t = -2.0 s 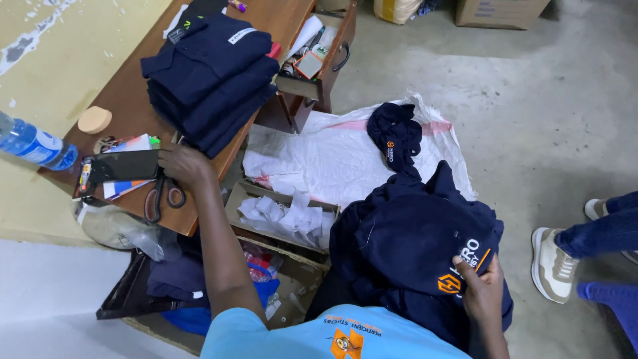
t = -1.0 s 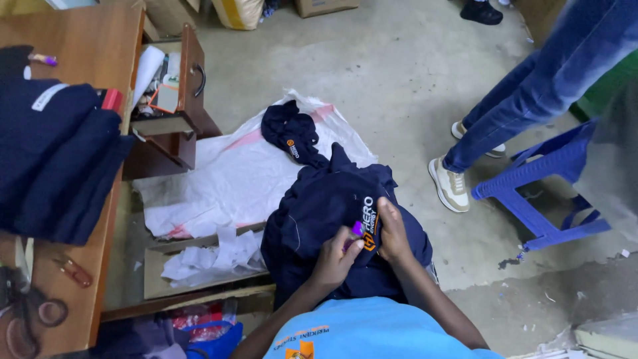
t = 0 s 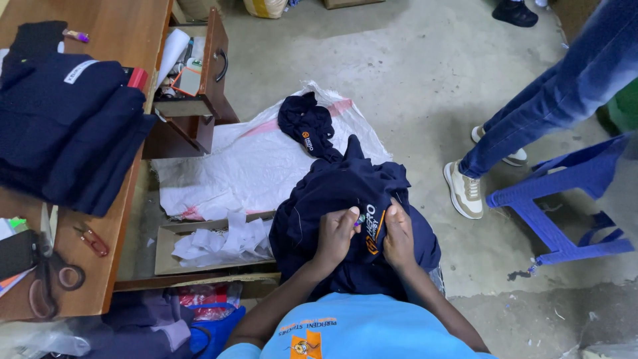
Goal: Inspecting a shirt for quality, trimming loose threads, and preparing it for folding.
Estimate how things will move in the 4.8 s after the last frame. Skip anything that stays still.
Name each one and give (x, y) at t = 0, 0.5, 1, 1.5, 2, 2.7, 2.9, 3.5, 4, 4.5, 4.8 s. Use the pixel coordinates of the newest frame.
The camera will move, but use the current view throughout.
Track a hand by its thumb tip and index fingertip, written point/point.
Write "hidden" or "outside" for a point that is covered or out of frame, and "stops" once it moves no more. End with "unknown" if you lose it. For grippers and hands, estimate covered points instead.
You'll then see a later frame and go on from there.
purple-topped lighter: (356, 225) (360, 227) hidden hidden hidden hidden hidden hidden (345, 231) (387, 271) (403, 246)
left hand: (358, 207)/(360, 232) (358, 209)/(358, 235) (364, 214)/(361, 241) (365, 214)/(360, 243) (365, 218)/(359, 245) (364, 219)/(352, 248) (362, 210)/(351, 242) (360, 202)/(350, 234) (365, 227)/(365, 218) (353, 205)/(350, 227) (397, 230)/(399, 227)
right hand: (392, 205)/(371, 196) (396, 203)/(373, 196) (396, 203)/(374, 200) (399, 202)/(376, 200) (405, 203)/(385, 194) (405, 204)/(386, 191) (404, 204)/(385, 193) (408, 209)/(389, 200) (355, 247)/(350, 218) (371, 218)/(376, 215) (355, 251)/(355, 222)

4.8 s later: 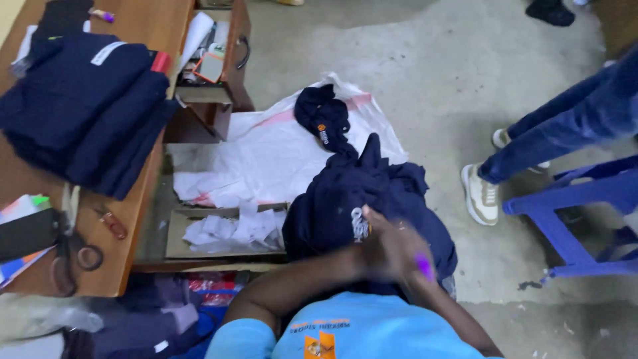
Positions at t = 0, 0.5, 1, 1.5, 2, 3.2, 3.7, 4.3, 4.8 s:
navy shirt with HERO logo: (364, 209) (360, 216) (367, 223) (365, 224) (371, 221) stops
purple-topped lighter: (424, 265) (187, 189) (72, 271) (84, 262) (97, 254) stops
red thread snips: (113, 223) (113, 223) (113, 223) (135, 223) (158, 223) hidden hidden hidden hidden
left hand: (414, 243)/(416, 239) (209, 195)/(182, 183) (95, 270)/(73, 261) (106, 219)/(95, 226) (156, 233)/(160, 228) (392, 264)/(396, 239) (394, 266)/(393, 244) (396, 265)/(395, 244) (393, 260)/(394, 240)
right hand: (364, 256)/(366, 226) (391, 209)/(368, 212) (412, 227)/(408, 212) (410, 234)/(406, 223) (426, 231)/(421, 224) (430, 218)/(413, 217) (431, 218)/(415, 209) (430, 220)/(412, 218) (431, 224)/(414, 224)

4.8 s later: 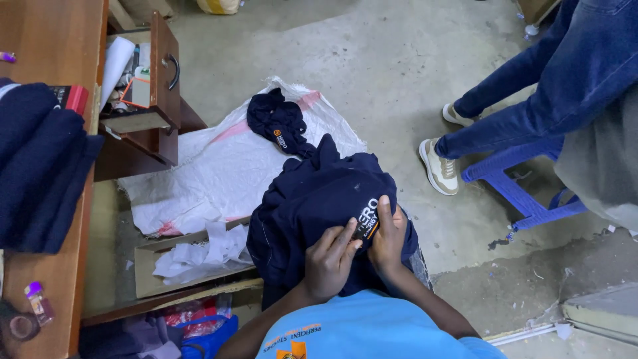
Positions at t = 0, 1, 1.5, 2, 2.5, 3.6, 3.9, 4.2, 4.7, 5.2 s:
left hand: (358, 240)/(354, 220) (356, 233)/(360, 218) (353, 229)/(358, 218) (351, 235)/(353, 218) (352, 235)/(354, 219) (346, 229)/(353, 224) (354, 237)/(360, 220) (352, 235)/(359, 225) (344, 252)/(353, 246) (318, 193)/(324, 175)
right hand: (386, 197)/(371, 201) (375, 195)/(371, 207) (373, 197)/(371, 211) (379, 185)/(374, 202) (378, 186)/(372, 204) (372, 192)/(369, 209) (373, 194)/(369, 209) (371, 193)/(367, 208) (397, 201)/(376, 196) (379, 189)/(358, 200)

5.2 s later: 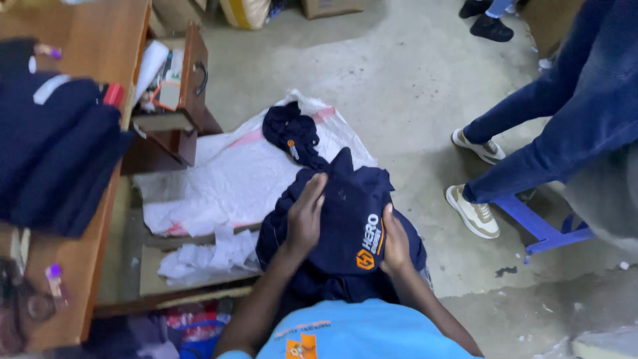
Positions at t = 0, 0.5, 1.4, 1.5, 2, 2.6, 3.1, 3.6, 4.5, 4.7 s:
navy shirt with HERO logo: (344, 221) (334, 219) (327, 216) (332, 219) (337, 218) (338, 222) (337, 214) stops
left hand: (327, 203)/(334, 186) (305, 183)/(307, 179) (376, 242)/(369, 253) (360, 211)/(358, 222) (315, 172)/(316, 176) (309, 206)/(317, 199) (358, 236)/(358, 216) (351, 251)/(344, 224) (350, 246)/(351, 231) (352, 248)/(349, 229)
right hand: (385, 203)/(364, 213) (374, 206)/(362, 212) (364, 206)/(350, 200) (360, 210)/(349, 206) (367, 201)/(356, 193) (396, 202)/(376, 187) (394, 205)/(390, 187) (367, 223)/(367, 216) (369, 225)/(368, 225) (371, 225)/(373, 225)

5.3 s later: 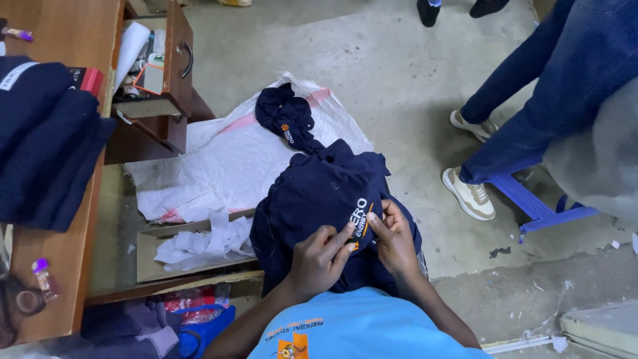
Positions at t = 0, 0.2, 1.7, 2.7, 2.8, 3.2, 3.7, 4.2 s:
navy shirt with HERO logo: (334, 202) (333, 202) (328, 205) (319, 224) (324, 221) (327, 200) (334, 178) (342, 161)
red thread snips: (353, 237) (351, 237) hidden hidden hidden (57, 248) stops
left hand: (349, 244)/(350, 224) (349, 244)/(351, 224) (348, 233)/(350, 217) (65, 248)/(49, 249) (68, 247)/(37, 244) (345, 222)/(347, 188) (322, 201)/(329, 204) (302, 151)/(300, 155)
right hand: (368, 214)/(370, 211) (367, 215)/(369, 211) (369, 216)/(372, 208) (379, 204)/(377, 203) (386, 201)/(381, 205) (367, 191)/(364, 190) (314, 159)/(312, 158) (322, 165)/(321, 169)

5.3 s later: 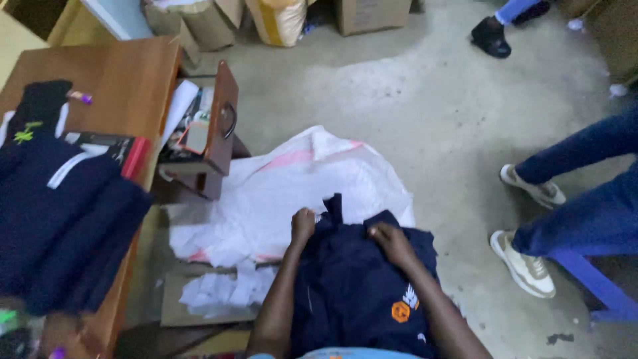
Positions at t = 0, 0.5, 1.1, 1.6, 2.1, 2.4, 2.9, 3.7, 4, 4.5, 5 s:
navy shirt with HERO logo: (359, 279) outside stops
navy shirt with HERO logo: (329, 211) (356, 220) (379, 310) (379, 311) (376, 309) (378, 312) (384, 304) (384, 309) (374, 312) (378, 317) (381, 309)
left hand: (311, 216)/(310, 223) (367, 279)/(376, 252) (371, 351)/(360, 323) (365, 344)/(365, 348) (363, 351)/(359, 356) (363, 345)/(363, 352) (367, 340)/(364, 342) (127, 327)/(135, 326) outside/(319, 335) outside/(380, 349) (375, 358)/(385, 349)
right hand: (368, 239)/(365, 241) (414, 247)/(375, 238) (442, 335)/(421, 295) outside/(398, 330) (431, 331)/(422, 297) (442, 306)/(415, 303) (396, 343)/(393, 317) (402, 337)/(398, 321) (392, 340)/(389, 320) (398, 344)/(392, 334) (401, 344)/(394, 331)

